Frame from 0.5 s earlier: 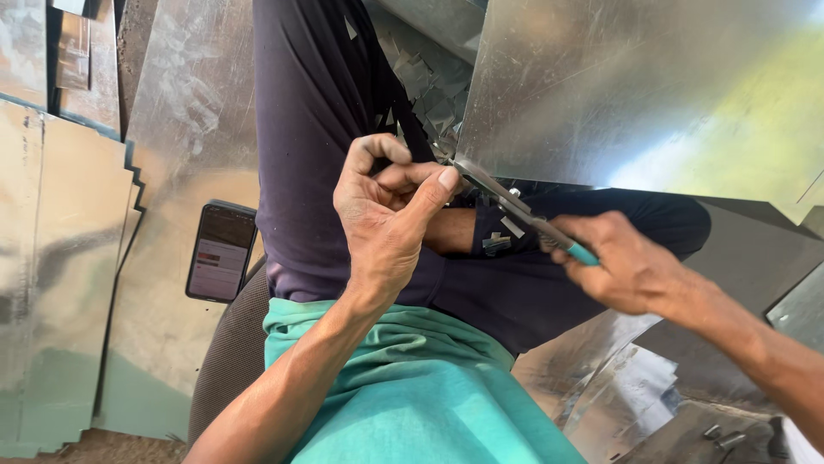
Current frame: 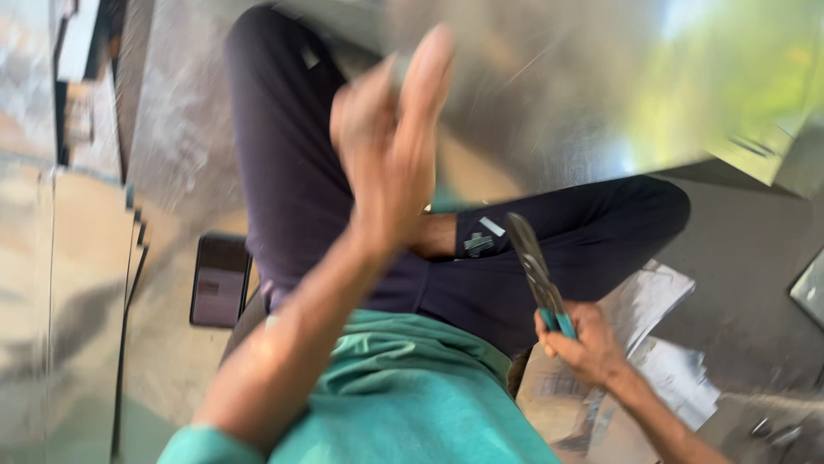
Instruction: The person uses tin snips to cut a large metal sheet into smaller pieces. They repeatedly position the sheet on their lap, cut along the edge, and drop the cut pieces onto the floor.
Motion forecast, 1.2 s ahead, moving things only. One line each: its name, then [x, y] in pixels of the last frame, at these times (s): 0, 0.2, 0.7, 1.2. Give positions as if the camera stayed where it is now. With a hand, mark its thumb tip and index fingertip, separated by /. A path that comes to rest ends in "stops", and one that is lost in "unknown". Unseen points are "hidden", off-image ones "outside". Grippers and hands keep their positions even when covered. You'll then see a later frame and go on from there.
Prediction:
tin snips with teal handles: [541, 284] [532, 299] [488, 253] [490, 253]
large metal sheet: [592, 84] [541, 114] [551, 128] [542, 133]
left hand: [441, 66]/[442, 94] [537, 174]/[512, 221] [442, 178]/[443, 167] [463, 52]/[440, 109]
right hand: [548, 333]/[545, 334] [535, 345]/[528, 348] [499, 319]/[485, 299] [509, 313]/[505, 312]

